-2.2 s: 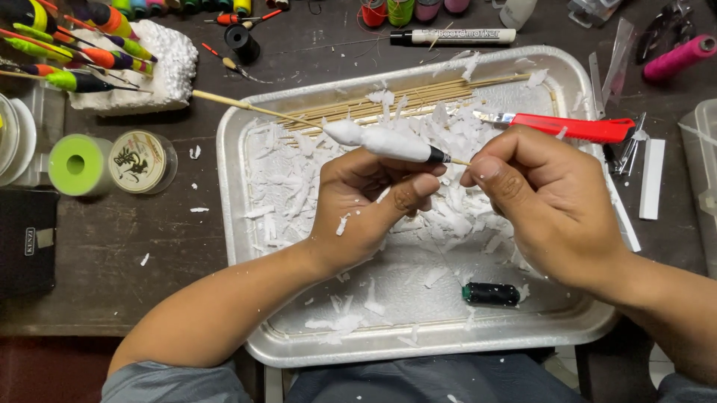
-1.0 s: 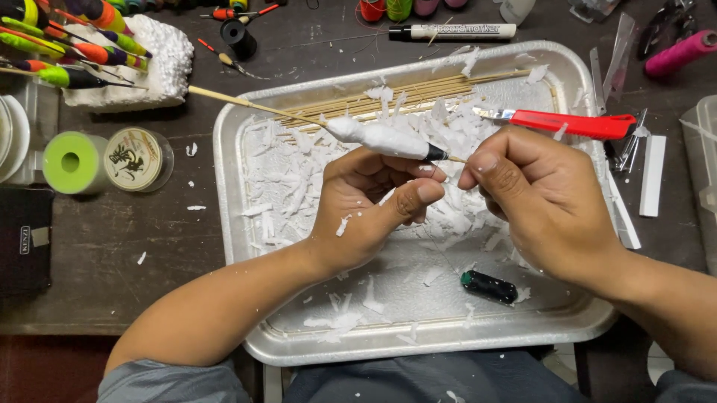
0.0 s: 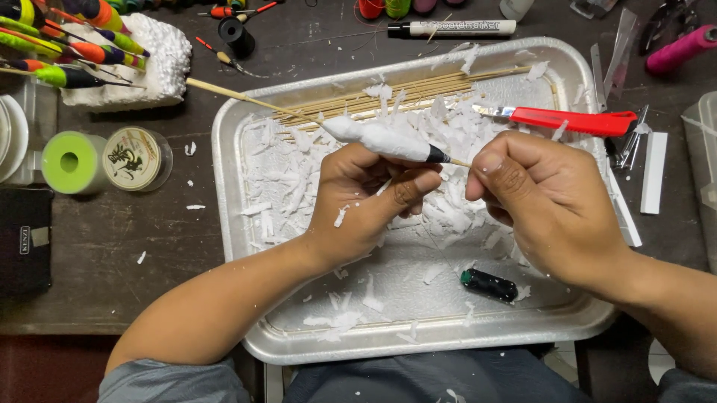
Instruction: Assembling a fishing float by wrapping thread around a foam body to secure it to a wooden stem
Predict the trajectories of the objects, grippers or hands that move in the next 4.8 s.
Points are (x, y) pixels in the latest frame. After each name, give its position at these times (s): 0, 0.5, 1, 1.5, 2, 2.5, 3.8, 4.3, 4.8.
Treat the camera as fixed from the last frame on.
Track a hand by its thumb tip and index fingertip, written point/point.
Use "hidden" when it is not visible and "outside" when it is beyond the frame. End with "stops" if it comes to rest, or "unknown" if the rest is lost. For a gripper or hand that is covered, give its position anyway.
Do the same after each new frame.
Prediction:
white foam float on wooden stem: (371, 135) (369, 146) (360, 151) (368, 132) (366, 133) (369, 131) (368, 149) (366, 136) (421, 121)
left hand: (433, 182)/(429, 167) (435, 184)/(438, 159) (433, 186)/(438, 161) (434, 187)/(432, 177) (433, 188)/(434, 185) (432, 188)/(432, 185) (433, 190)/(433, 170) (425, 174)/(433, 165) (443, 182)/(447, 177)
right hand: (484, 156)/(474, 196) (477, 161)/(473, 215) (468, 174)/(462, 183) (477, 158)/(467, 180) (479, 156)/(473, 166) (487, 156)/(476, 172) (479, 166)/(468, 214) (465, 178)/(461, 143) (452, 178)/(447, 156)

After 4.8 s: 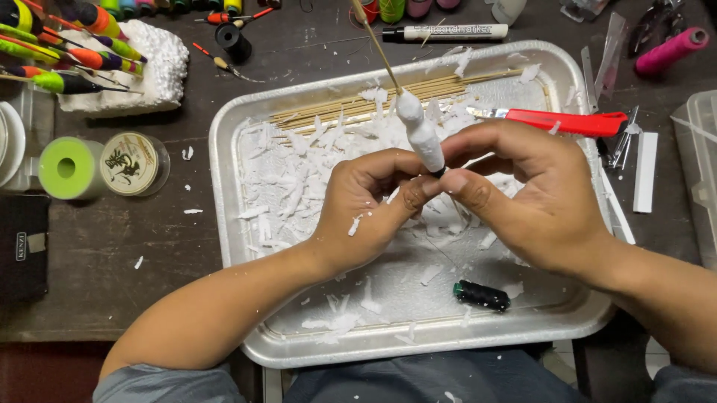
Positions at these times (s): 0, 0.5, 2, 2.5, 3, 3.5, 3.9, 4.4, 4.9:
white foam float on wooden stem: (416, 122) (408, 112) (369, 99) (380, 109) (381, 121) (377, 130) (375, 140) (382, 133) (385, 119)
left hand: (437, 182)/(441, 177) (434, 178)/(437, 174) (422, 170)/(431, 164) (422, 176)/(432, 167) (430, 181)/(439, 172) (429, 179)/(435, 171) (434, 180)/(433, 164) (434, 189)/(444, 158) (431, 188)/(430, 176)
right hand: (446, 178)/(441, 156) (475, 132)/(478, 141) (451, 164)/(456, 158) (476, 152)/(472, 160) (483, 158)/(471, 175) (479, 161)/(467, 189) (473, 170)/(463, 203) (465, 180)/(468, 183) (472, 173)/(472, 179)

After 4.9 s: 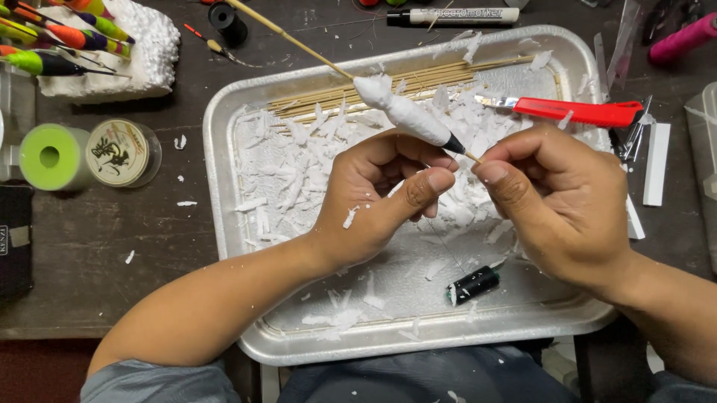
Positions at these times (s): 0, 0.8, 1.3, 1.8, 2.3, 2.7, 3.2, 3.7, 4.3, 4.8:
white foam float on wooden stem: (395, 105) (394, 113) (391, 135) (381, 133) (381, 132) (378, 140) (386, 117) (382, 120) (380, 123) (382, 128)
right hand: (487, 164)/(486, 171) (498, 160)/(481, 191) (484, 171)/(474, 217) (483, 168)/(483, 176) (490, 166)/(476, 192) (487, 170)/(474, 205) (488, 168)/(487, 171) (489, 164)/(489, 169) (495, 165)/(481, 182) (495, 166)/(477, 196)

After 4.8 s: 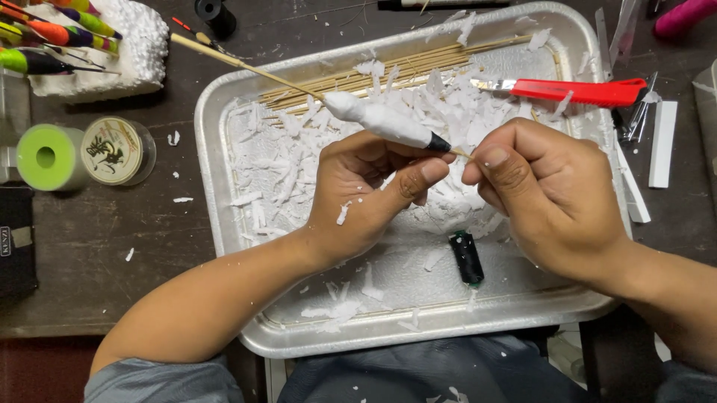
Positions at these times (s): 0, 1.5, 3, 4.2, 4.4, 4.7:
right hand: (487, 150)/(471, 183) (486, 151)/(470, 180) (470, 165)/(466, 180) (477, 158)/(469, 188) (473, 160)/(461, 196) (472, 166)/(471, 168)

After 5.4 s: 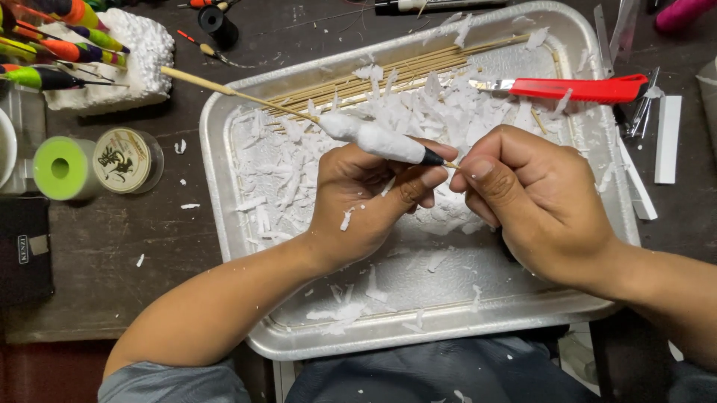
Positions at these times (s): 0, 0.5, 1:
right hand: (472, 161)/(459, 190) (480, 151)/(470, 169) (481, 154)/(467, 180)

